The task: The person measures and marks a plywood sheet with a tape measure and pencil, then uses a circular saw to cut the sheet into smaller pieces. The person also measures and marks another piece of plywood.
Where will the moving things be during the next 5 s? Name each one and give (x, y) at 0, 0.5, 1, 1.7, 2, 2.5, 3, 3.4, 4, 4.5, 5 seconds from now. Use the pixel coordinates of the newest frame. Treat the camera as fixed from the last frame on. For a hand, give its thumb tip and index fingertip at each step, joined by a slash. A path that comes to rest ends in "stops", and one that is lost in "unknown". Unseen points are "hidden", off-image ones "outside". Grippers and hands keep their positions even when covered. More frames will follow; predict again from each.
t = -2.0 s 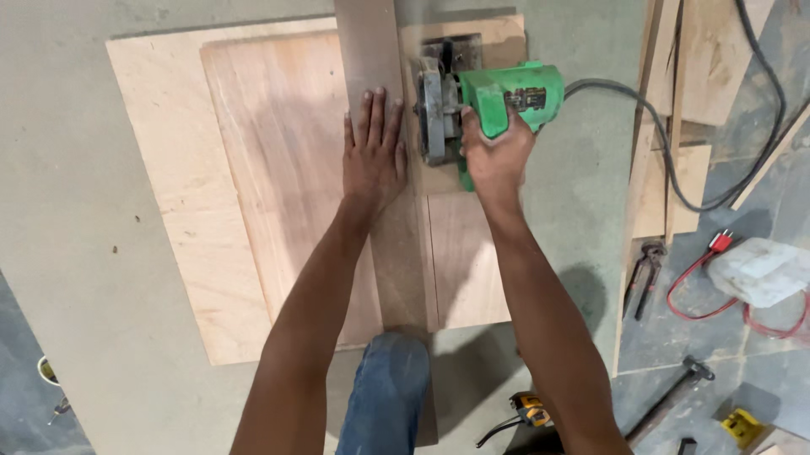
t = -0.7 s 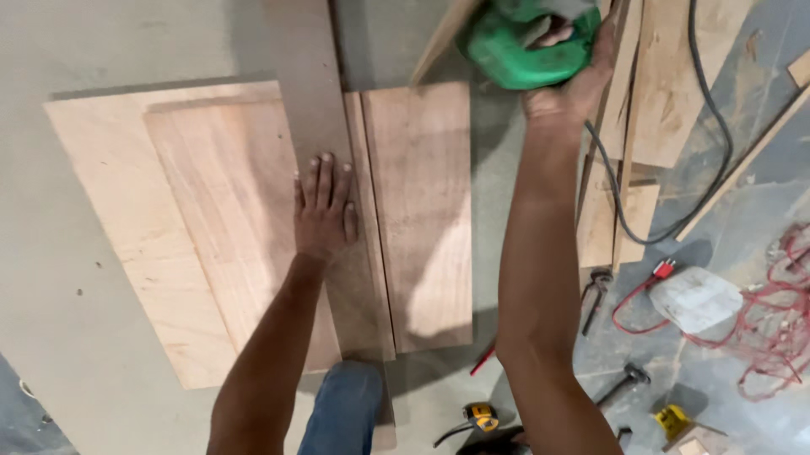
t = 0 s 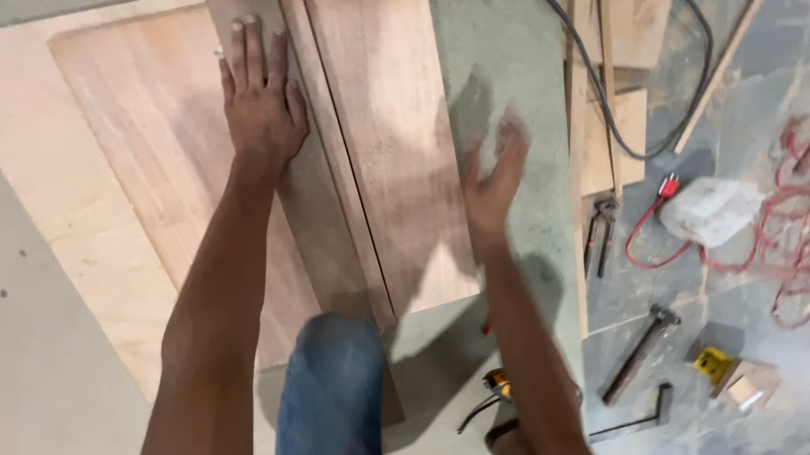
long brown straightedge board: (308, 196) (324, 241) (331, 312) (333, 297) (283, 318) (78, 358) (19, 367) (39, 429) stops
wide plywood panel: (202, 164) (202, 164) (202, 164) (202, 164) (202, 164) (202, 164) (202, 164) (283, 157) (254, 87) (295, 106) (342, 95)
narrow plywood piece with printed side: (395, 145) (438, 160) (430, 207) stops
left hand: (296, 85)/(282, 31) (309, 90)/(291, 56) (316, 212)/(307, 183) (248, 273)/(228, 252) (295, 307)/(275, 281) (139, 354)/(157, 349) (72, 365)/(56, 357) (225, 290)/(209, 282) (254, 231)/(269, 207) (254, 241)/(262, 216) (279, 231)/(271, 208)
right hand: (488, 137)/(512, 111) (446, 203)/(481, 181) (394, 282)/(429, 251) (389, 334)/(403, 346) (368, 322)/(383, 333) (182, 336)/(212, 324) (405, 243)/(419, 226) (377, 237)/(395, 229) (142, 329)/(160, 285) (288, 305)/(296, 255) (383, 239)/(387, 195)

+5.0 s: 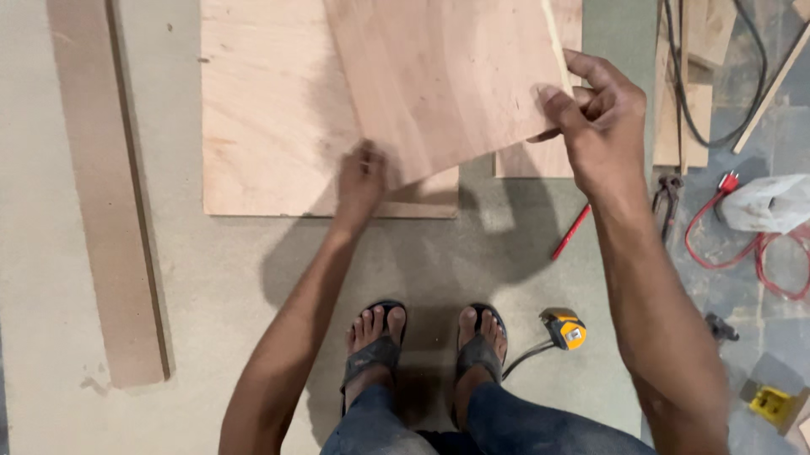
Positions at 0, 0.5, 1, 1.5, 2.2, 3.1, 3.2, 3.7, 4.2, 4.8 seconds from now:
wide plywood panel: (449, 76) (375, 135) (353, 182) (370, 185) (381, 177) (383, 181) (380, 181) (378, 178) (358, 177) (358, 177)
narrow plywood piece with printed side: (538, 154) (538, 154) (538, 154) (538, 154) (538, 154) (538, 154) (538, 154) (521, 163) (564, 159) (618, 168)
left hand: (378, 158)/(368, 148) (280, 189)/(281, 218) (231, 225)/(197, 207) (238, 259)/(217, 244) (326, 283)/(304, 223) (325, 278)/(307, 220) (325, 276)/(307, 220) (322, 267)/(303, 215) (450, 254)/(458, 233) (396, 141)/(399, 121)
right hand: (543, 95)/(551, 64) (462, 222)/(456, 206) (431, 267)/(448, 224) (449, 272)/(457, 230) (451, 267)/(461, 226) (458, 256)/(471, 220) (476, 239)/(490, 211) (464, 190)/(527, 142) (550, 175)/(561, 142) (627, 155)/(650, 151)

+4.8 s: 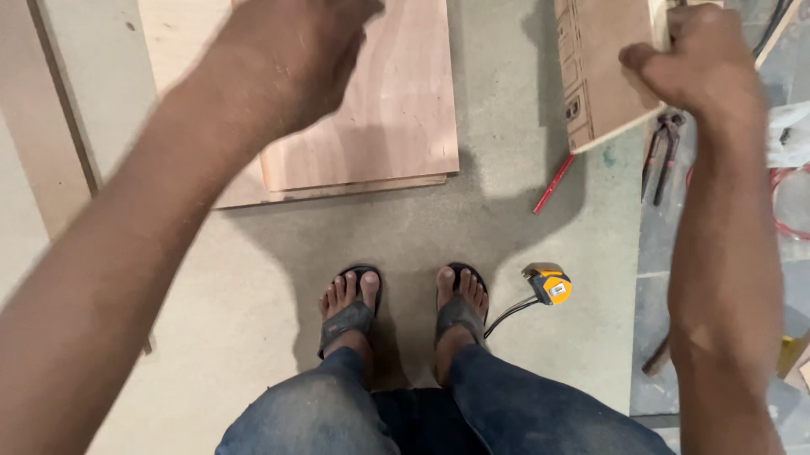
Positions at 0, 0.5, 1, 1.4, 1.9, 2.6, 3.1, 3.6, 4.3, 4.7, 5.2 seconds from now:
narrow plywood piece with printed side: (610, 66) (554, 91) (422, 90) (423, 106) stops
red pencil: (554, 183) (554, 183) (554, 183) (554, 183) (586, 210) (540, 179) (445, 153) (459, 155) (502, 145) (488, 146) (491, 145)
yellow tape measure: (548, 284) (548, 284) (548, 284) (548, 284) (548, 284) (519, 189) (414, 153) (426, 169) (360, 160) (367, 158) (374, 161)
left hand: (350, 43)/(356, 24) (389, 152)/(397, 139) (393, 145)/(405, 171) (338, 142)/(315, 163) (405, 178)/(383, 191) (491, 200)/(489, 177) (424, 162)/(429, 157) (436, 176)/(436, 169) (370, 174)/(352, 158) (367, 178)/(363, 167) (375, 170)/(366, 167)
right hand: (629, 62)/(657, 57) (580, 118)/(583, 110) (472, 134)/(467, 149) (515, 156)/(525, 162) (575, 231)/(584, 216) (511, 204)/(524, 193) (434, 179)/(436, 169) (448, 180)/(443, 171) (485, 159)/(484, 156) (473, 159)/(473, 152) (478, 156)/(478, 148)

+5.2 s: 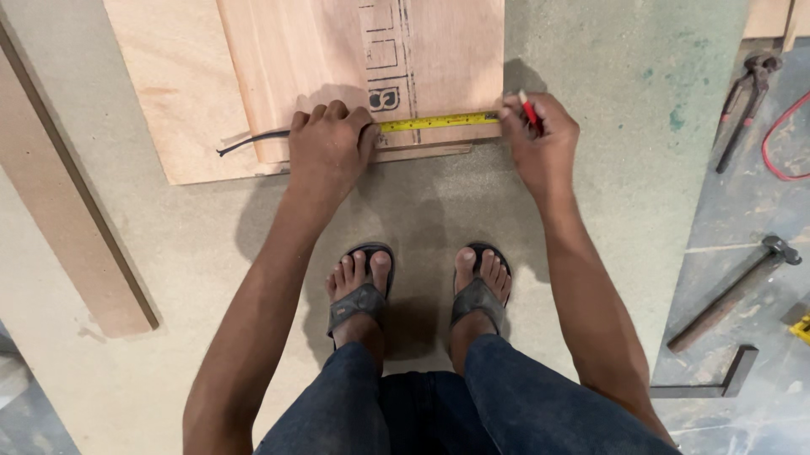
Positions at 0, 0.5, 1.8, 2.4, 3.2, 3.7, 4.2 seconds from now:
red pencil: (530, 112) (550, 112) (528, 126) (527, 129) (506, 142) hidden hidden
yellow tape measure: (367, 131) (362, 129) (359, 132) (360, 133) (331, 164) (319, 271) (253, 242)
left hand: (372, 129)/(361, 125) (371, 129)/(360, 124) (369, 133)/(359, 125) (371, 134)/(361, 127) (347, 160)/(341, 149) (329, 272)/(325, 265) (263, 240)/(264, 229)
right hand: (508, 109)/(510, 97) (556, 100)/(551, 67) (502, 110)/(502, 101) (502, 114)/(503, 103) (503, 112)/(497, 101) unknown

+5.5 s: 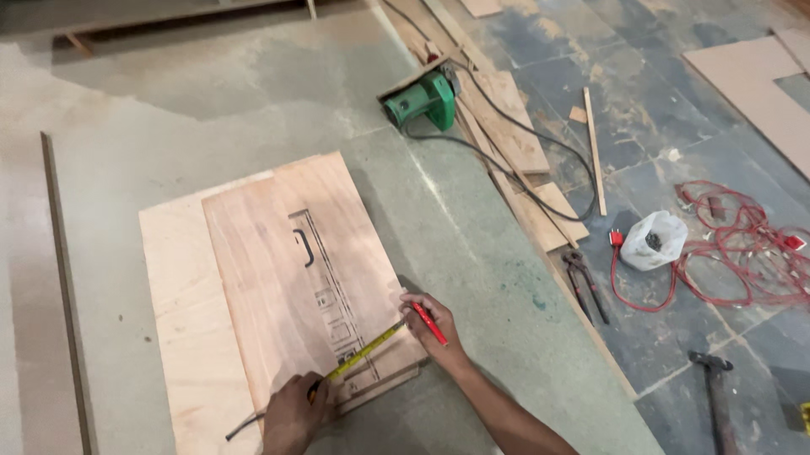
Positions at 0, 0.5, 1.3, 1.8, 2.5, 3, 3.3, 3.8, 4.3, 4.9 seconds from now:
red pencil: (428, 322) (441, 403) (445, 411) (445, 419) (446, 419) (461, 431) (440, 424) (446, 428) (450, 440) (450, 447)
yellow tape measure: (314, 389) outside outside outside outside outside outside outside outside outside
left hand: (326, 385)/(322, 386) outside outside outside outside outside outside outside outside outside
right hand: (408, 312)/(403, 301) (421, 390)/(415, 392) (425, 398)/(423, 395) (427, 411)/(425, 405) (428, 411)/(426, 407) (434, 413)/(419, 410) (420, 437)/(415, 433) (423, 436)/(417, 433) (425, 443)/(417, 439) (426, 449)/(415, 442)

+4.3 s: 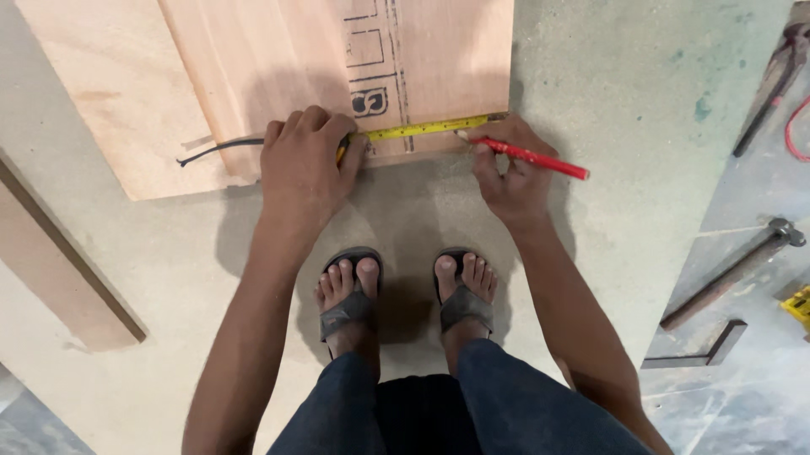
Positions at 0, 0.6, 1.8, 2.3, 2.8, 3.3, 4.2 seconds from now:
red pencil: (525, 155) (522, 166) (521, 164) (518, 164) (516, 158) (694, 187) outside
yellow tape measure: (343, 149) (344, 155) (340, 155) (339, 153) (340, 148) (272, 132) outside
left hand: (358, 139)/(349, 133) (360, 144)/(351, 133) (357, 145)/(347, 134) (355, 144)/(347, 134) (356, 140)/(348, 132) (309, 135)/(305, 125) outside
right hand: (484, 140)/(475, 133) (481, 147)/(470, 136) (481, 148)/(470, 139) (480, 149)/(468, 139) (476, 145)/(466, 139) (625, 186)/(608, 184) outside

